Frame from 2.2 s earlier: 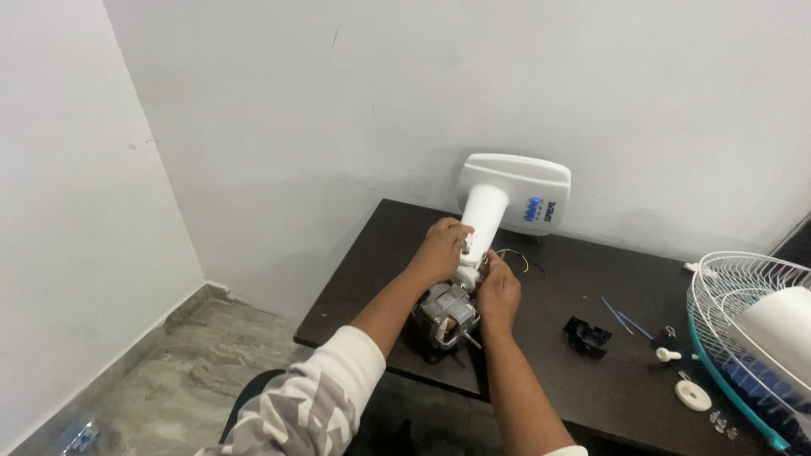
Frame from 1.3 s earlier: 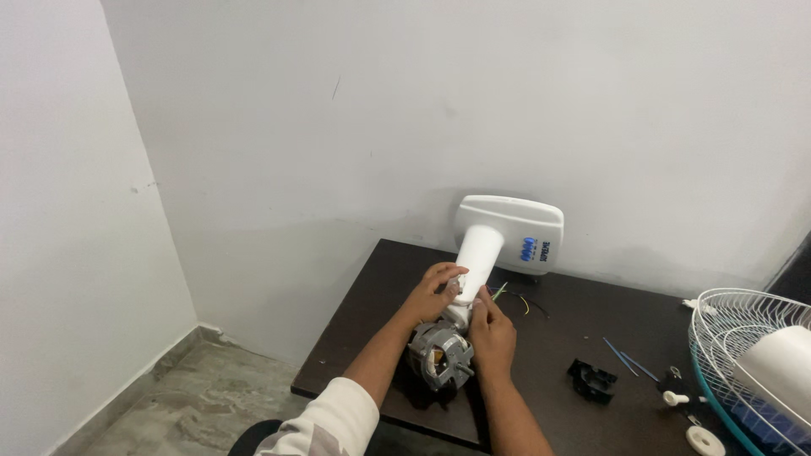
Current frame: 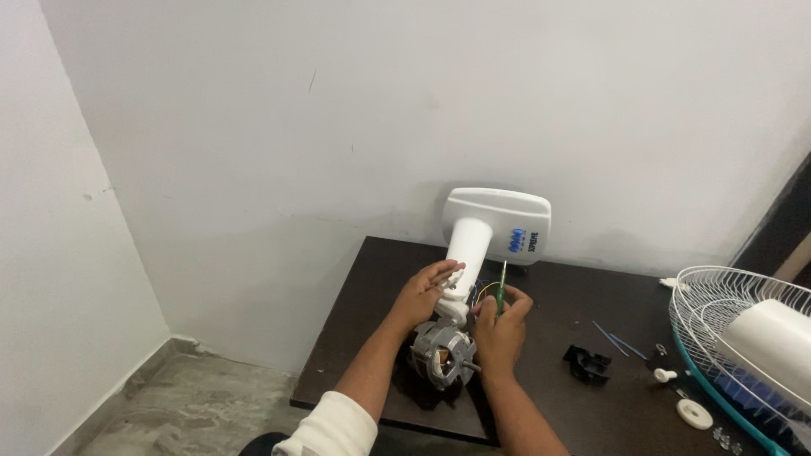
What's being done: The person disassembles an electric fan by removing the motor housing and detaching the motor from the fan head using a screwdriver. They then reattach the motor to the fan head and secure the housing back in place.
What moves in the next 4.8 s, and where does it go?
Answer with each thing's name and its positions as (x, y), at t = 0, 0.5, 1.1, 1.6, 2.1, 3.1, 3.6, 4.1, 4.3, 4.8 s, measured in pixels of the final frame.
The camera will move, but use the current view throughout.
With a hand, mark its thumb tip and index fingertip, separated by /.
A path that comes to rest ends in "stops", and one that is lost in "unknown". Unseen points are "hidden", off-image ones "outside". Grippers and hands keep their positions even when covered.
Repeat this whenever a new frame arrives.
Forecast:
green screwdriver: (501, 290) (489, 300) (485, 302) (491, 299) (480, 303) (488, 298) (484, 300) (488, 302) (486, 297) (497, 302)
left hand: (444, 288)/(455, 262) (440, 287)/(445, 267) (440, 289)/(434, 251) (433, 275)/(432, 252) (440, 281)/(435, 248) (431, 276)/(441, 262) (434, 270)/(444, 256) (427, 267)/(436, 254) (430, 268)/(444, 259) (426, 264)/(436, 255)
right hand: (489, 297)/(505, 284) (486, 296)/(490, 293) (490, 301)/(489, 298) (490, 299)/(490, 297) (483, 300)/(484, 300) (490, 296)/(489, 293) (487, 298)/(484, 297) (494, 298)/(491, 297) (490, 298)/(488, 297) (503, 302)/(501, 302)

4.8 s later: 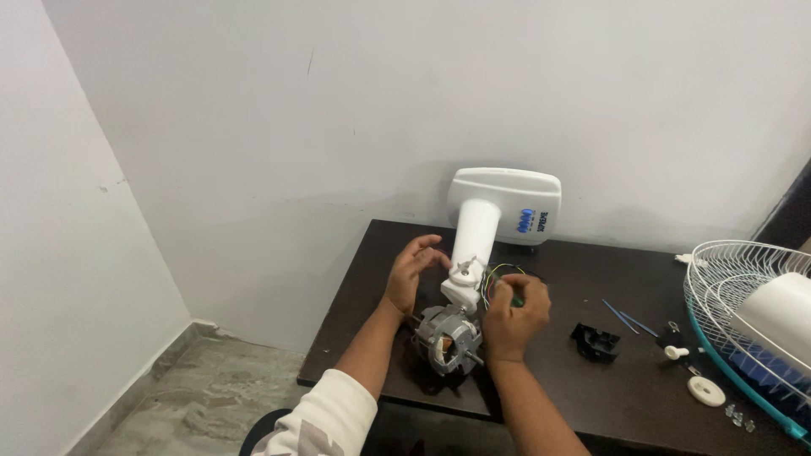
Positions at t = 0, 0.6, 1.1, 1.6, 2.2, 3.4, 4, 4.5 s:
left hand: (428, 247)/(439, 238) (430, 247)/(448, 247) (436, 254)/(448, 245) (431, 250)/(444, 239) (441, 256)/(455, 243) (442, 259)/(453, 241) (434, 253)/(449, 244) (442, 259)/(455, 242)
right hand: (506, 284)/(504, 284) (506, 285)/(504, 285) (497, 279)/(493, 280) (515, 284)/(510, 285) (494, 283)/(488, 283) (501, 286)/(496, 285) (510, 285)/(508, 286) (493, 289)/(490, 287)

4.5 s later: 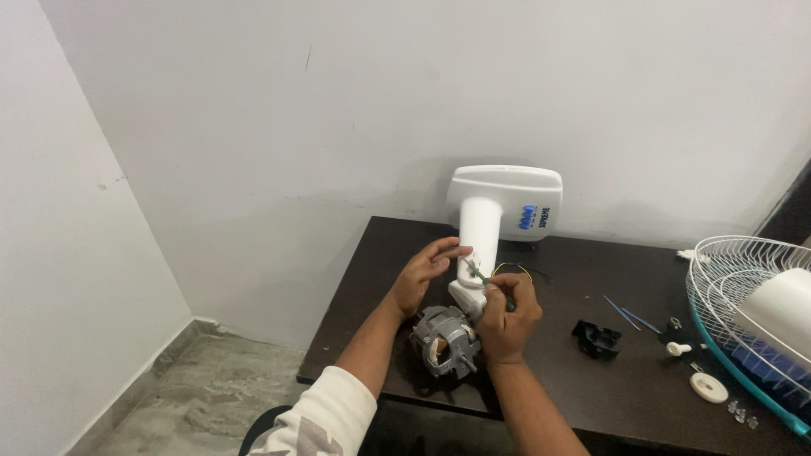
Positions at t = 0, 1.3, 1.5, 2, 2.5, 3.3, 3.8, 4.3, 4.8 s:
green screwdriver: (489, 282) (521, 284) (508, 280) (523, 269) (528, 266) (525, 270) (528, 268) (529, 267) (534, 272)
right hand: (497, 287)/(494, 285) (533, 285)/(526, 286) (516, 281)/(510, 281) (484, 275)/(496, 269) (507, 277)/(497, 270) (489, 271)/(503, 269) (479, 269)/(502, 269) (484, 268)/(505, 266) (515, 269)/(514, 263)

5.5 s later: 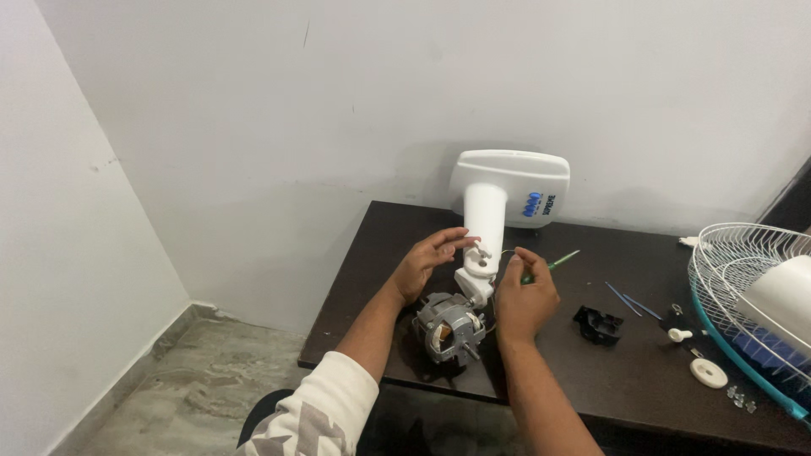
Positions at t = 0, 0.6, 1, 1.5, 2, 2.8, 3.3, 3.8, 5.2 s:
green screwdriver: (547, 269) (552, 266) (553, 263) (539, 257) (553, 264) (764, 409) (731, 376) (682, 362) (522, 261)
white wing knob bolt: (482, 252) (484, 253) (483, 254) (489, 253) (512, 250) (688, 355) (661, 357) (673, 361) (673, 361)
left hand: (452, 246)/(467, 229) (452, 246)/(469, 232) (452, 246)/(468, 232) (452, 248)/(470, 238) (456, 256)/(468, 241) (470, 276)/(462, 234) (466, 275)/(455, 233) (463, 275)/(455, 235) (477, 261)/(461, 241)
right hand: (514, 257)/(515, 251) (510, 252)/(516, 255) (509, 259)/(515, 253) (485, 256)/(501, 259) (511, 254)/(515, 257) (675, 365)/(684, 363) (662, 366)/(668, 366) (625, 368)/(635, 361) (491, 266)/(493, 269)

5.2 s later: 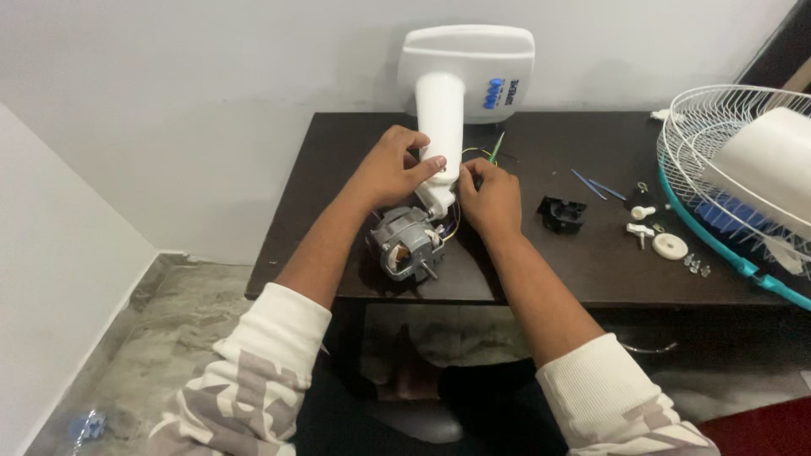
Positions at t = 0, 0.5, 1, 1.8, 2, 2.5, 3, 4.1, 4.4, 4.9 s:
white fan stand with motor: (441, 133) (439, 140) (434, 104) (429, 113) (450, 123) (461, 126) (459, 125) stops
green screwdriver: (493, 157) (501, 147) (491, 157) (498, 163) (490, 160) (449, 153) (440, 163) (437, 171) stops
left hand: (441, 164)/(422, 145) (476, 188)/(438, 170) (431, 155)/(416, 137) (409, 130)/(388, 142) (408, 127)/(403, 147) (411, 125)/(403, 146) (410, 124)/(400, 143) (412, 148)/(399, 142) (408, 151)/(397, 144) (404, 136)/(396, 145)
right hand: (459, 168)/(462, 171) (483, 160)/(495, 141) (483, 156)/(492, 152) (487, 163)/(496, 155) (481, 160)/(489, 154) (446, 149)/(450, 146) (441, 155)/(440, 160) (425, 168)/(438, 167) (426, 168)/(435, 162) (425, 174)/(432, 174)

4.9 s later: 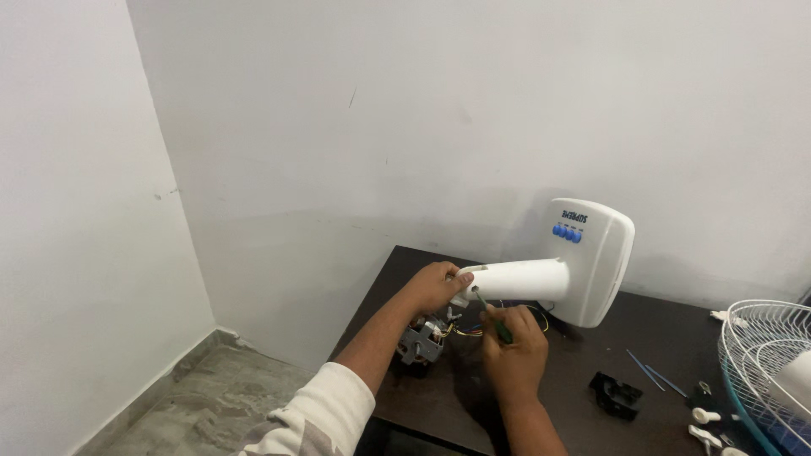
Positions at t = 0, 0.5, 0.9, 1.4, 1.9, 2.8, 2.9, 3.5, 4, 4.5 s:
green screwdriver: (493, 317) (493, 320) (497, 319) (511, 320) (507, 317) (502, 316) stops
left hand: (471, 277)/(461, 281) (473, 279)/(463, 276) (478, 282)/(470, 272) (488, 297)/(482, 289) (486, 292)/(479, 278) (483, 285)/(477, 277) stops
right hand: (485, 316)/(490, 317) (490, 310)/(495, 319) (489, 318)/(490, 309) (498, 310)/(504, 312) (502, 309)/(506, 317) (494, 313)/(501, 311) stops

